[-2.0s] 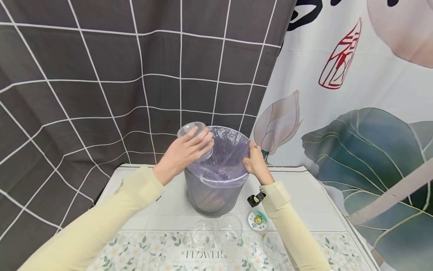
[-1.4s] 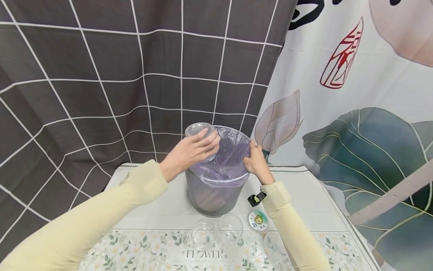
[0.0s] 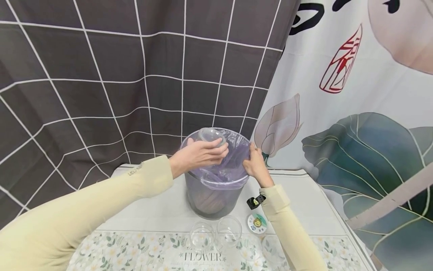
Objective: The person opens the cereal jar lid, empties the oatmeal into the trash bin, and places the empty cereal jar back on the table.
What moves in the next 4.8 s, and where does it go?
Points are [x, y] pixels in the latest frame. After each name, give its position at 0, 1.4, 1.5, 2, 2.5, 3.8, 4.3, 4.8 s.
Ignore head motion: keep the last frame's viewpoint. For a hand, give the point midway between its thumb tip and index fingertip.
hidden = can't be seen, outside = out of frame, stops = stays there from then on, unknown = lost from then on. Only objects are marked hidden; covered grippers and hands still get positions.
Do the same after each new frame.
clear plastic cereal jar: [211, 145] [208, 145] [207, 145] [201, 141] [199, 140] [198, 147] stops
left hand: [208, 146] [207, 147] [205, 147] [210, 145] [204, 143] [196, 147] [201, 149] [202, 149]

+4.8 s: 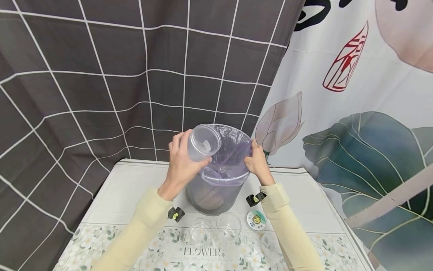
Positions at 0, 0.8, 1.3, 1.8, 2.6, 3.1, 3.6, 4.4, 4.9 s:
clear plastic cereal jar: [201, 145] [194, 148] [189, 154] [179, 165] [171, 176] [174, 185] [170, 195] [172, 208] [172, 213]
left hand: [204, 146] [198, 150] [194, 157] [184, 168] [175, 178] [178, 188] [175, 198] [175, 209] [175, 216]

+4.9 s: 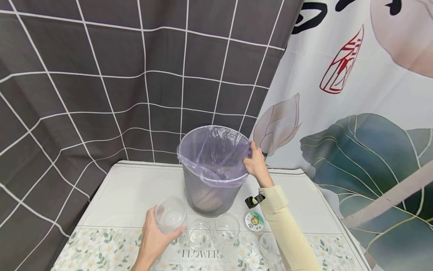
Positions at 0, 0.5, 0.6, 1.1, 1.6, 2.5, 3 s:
clear plastic cereal jar: [170, 215] [171, 223] [171, 224] [171, 227] [172, 231] stops
left hand: [174, 218] [174, 226] [174, 226] [173, 230] [174, 236] stops

